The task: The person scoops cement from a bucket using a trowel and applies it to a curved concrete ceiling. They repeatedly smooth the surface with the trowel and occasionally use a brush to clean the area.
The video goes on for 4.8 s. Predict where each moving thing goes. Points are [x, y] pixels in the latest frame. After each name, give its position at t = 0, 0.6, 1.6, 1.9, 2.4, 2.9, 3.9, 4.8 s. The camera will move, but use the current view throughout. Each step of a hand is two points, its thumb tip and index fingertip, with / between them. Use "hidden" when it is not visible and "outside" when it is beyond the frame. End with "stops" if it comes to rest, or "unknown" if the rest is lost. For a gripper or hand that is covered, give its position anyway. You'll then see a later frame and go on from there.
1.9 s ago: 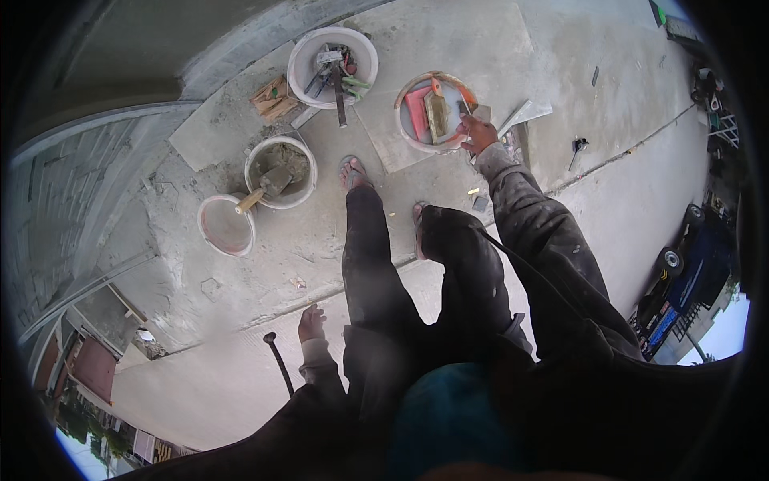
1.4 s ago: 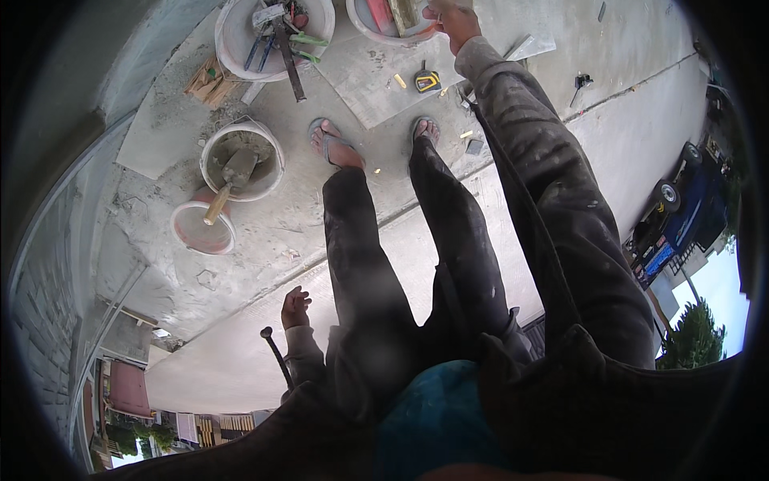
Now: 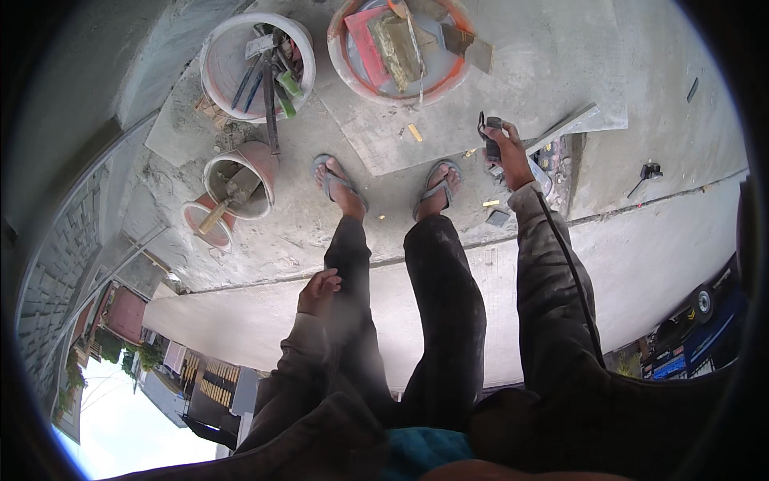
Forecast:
orange water bucket with floats: [401, 46] [401, 46] [401, 46] [401, 46] [401, 46] [401, 46] [420, 41] [383, 51]
pale bucket of hand tools: [257, 69] [257, 69] [203, 169] [423, 278] [669, 20] hidden hidden hidden
bucket of cement: [239, 183] [239, 183] [239, 183] [239, 183] [239, 183] [239, 183] [237, 188] [303, 118]
wooden-handled trowel: [232, 197] [232, 197] [232, 197] [232, 197] [232, 197] [232, 197] [219, 195] [327, 89]
yellow and black tape measure: [493, 136] [245, 60] [202, 148] [363, 198] outside hidden hidden hidden
paintbrush with orange-tipped handle: [405, 19] [405, 19] [405, 19] [405, 19] [405, 19] [405, 19] [438, 5] [440, 23]
left hand: [332, 277]/[335, 271] [300, 289]/[309, 285] [293, 302]/[298, 294] [298, 278]/[303, 271] [321, 276]/[327, 270] [349, 278]/[356, 272] [282, 199]/[279, 199] [276, 133]/[268, 130]
right hand: [489, 129]/[492, 123] [235, 94]/[255, 57] [228, 222]/[253, 231] [433, 392]/[461, 402] [695, 61]/[689, 69] unknown

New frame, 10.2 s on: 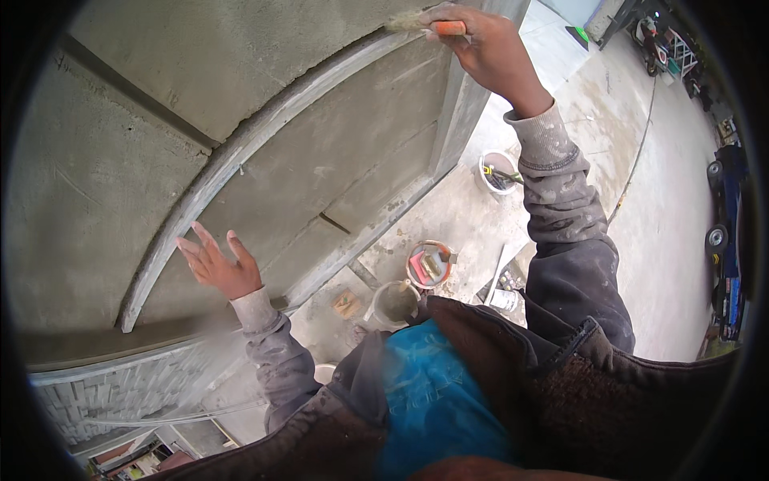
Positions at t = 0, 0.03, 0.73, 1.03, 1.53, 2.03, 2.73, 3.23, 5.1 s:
paintbrush with orange-tipped handle: [423, 23] [402, 33] [443, 8] [456, 8] [490, 46] [517, 84] [451, 289] [441, 255] [458, 195]
right hand: [436, 24]/[432, 17] [416, 38]/[410, 29] [467, 1]/[461, 5] outside outside [549, 83]/[547, 80] [457, 289]/[457, 287] [442, 259]/[445, 256] [442, 211]/[437, 203]

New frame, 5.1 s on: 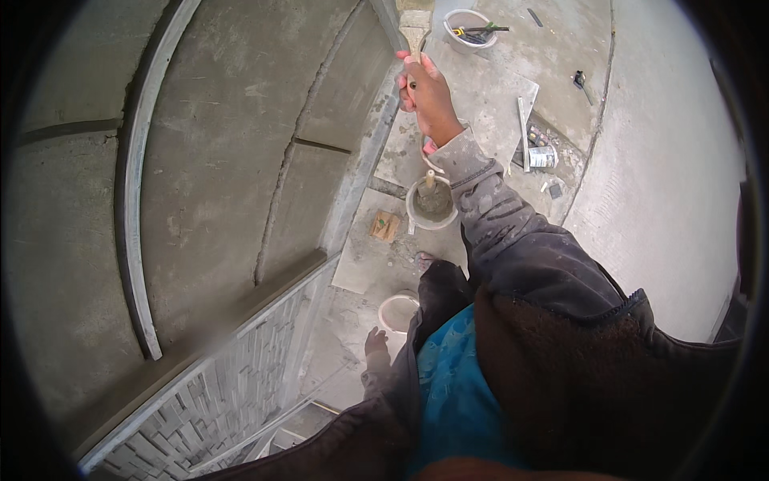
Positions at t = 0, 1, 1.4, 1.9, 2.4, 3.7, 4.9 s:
paintbrush with orange-tipped handle: [415, 36] [431, 139] outside outside [188, 6] [400, 129] [161, 42]
left hand: [381, 331]/[376, 326] [412, 357]/[407, 356] [358, 357]/[356, 353] [364, 370]/[360, 366] [359, 361]/[355, 358] [415, 365]/[414, 363] [437, 333]/[434, 329]
right hand: [405, 60]/[397, 57] [445, 156]/[437, 154] [258, 37]/[270, 9] [199, 8]/outside [200, 18]/[202, 11] [427, 158]/[424, 140] outside

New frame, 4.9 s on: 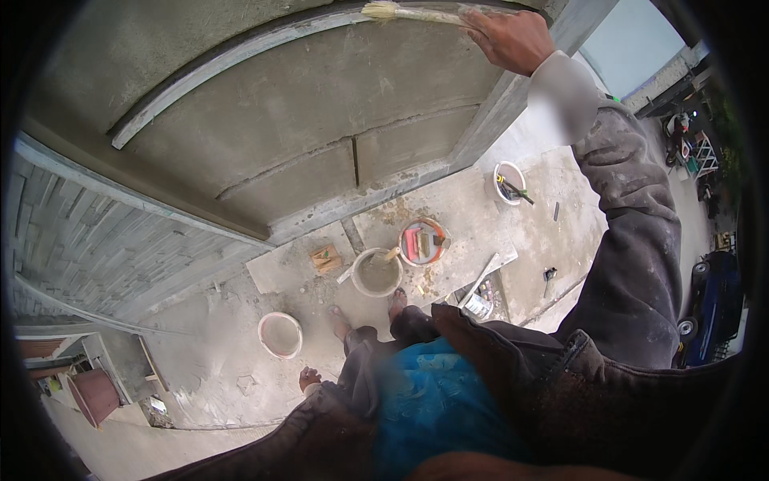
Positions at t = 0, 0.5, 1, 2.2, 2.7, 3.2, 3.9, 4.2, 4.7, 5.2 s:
paintbrush with orange-tipped handle: [415, 14] [421, 50] [432, 254] [265, 73] [185, 134] [393, 157] [437, 248] [410, 222] [185, 138] [124, 206]
left hand: [312, 370]/[310, 366] [306, 361]/[305, 357] [337, 438]/[336, 433] [282, 365]/[281, 362] [284, 369]/[284, 368] [292, 376]/[294, 372] [318, 429]/[318, 428] [321, 414]/[320, 411] [281, 368]/[283, 365] [276, 375]/[278, 371]
right hand: [476, 34]/[470, 17] [470, 65]/[463, 49] [436, 261]/[441, 261] [328, 66]/[308, 39] [256, 84]/[221, 76] [424, 180]/[428, 168] [440, 257]/[444, 259] [425, 243]/[426, 230] [252, 93]/[211, 92] [171, 144]/[139, 150]

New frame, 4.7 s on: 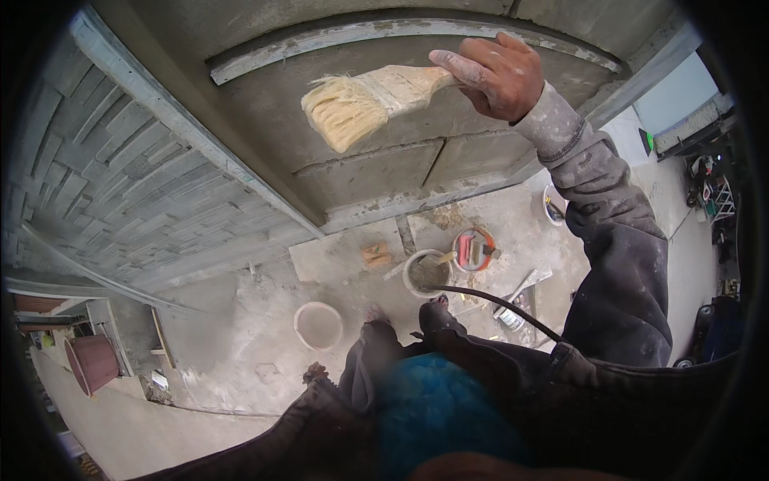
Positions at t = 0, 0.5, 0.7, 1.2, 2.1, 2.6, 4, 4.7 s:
bucket of cement: [427, 273] [427, 273] [427, 273] [427, 273] [427, 273] [427, 274] [421, 266] [423, 242]
wooden-handled trowel: [442, 259] [442, 259] [442, 259] [442, 259] [442, 259] [445, 261] [424, 273] [409, 237]
paintbrush with orange-tipped handle: [390, 94] [281, 146] [310, 47] [318, 40] [487, 268] hidden [477, 265] [477, 265]
left hand: [321, 363]/[322, 359] [313, 369]/[314, 365] [315, 369]/[312, 365] [310, 370]/[309, 367] [347, 355]/[344, 353] [408, 293]/[401, 297] [402, 277]/[403, 270] [370, 256]/[370, 246]
right hand: [446, 76]/[427, 57] [352, 93]/[322, 82] [383, 53]/[375, 32] [409, 53]/[393, 31] [487, 276]/[490, 281] [453, 265]/[454, 254] [430, 285]/[430, 282] [429, 279]/[425, 261]

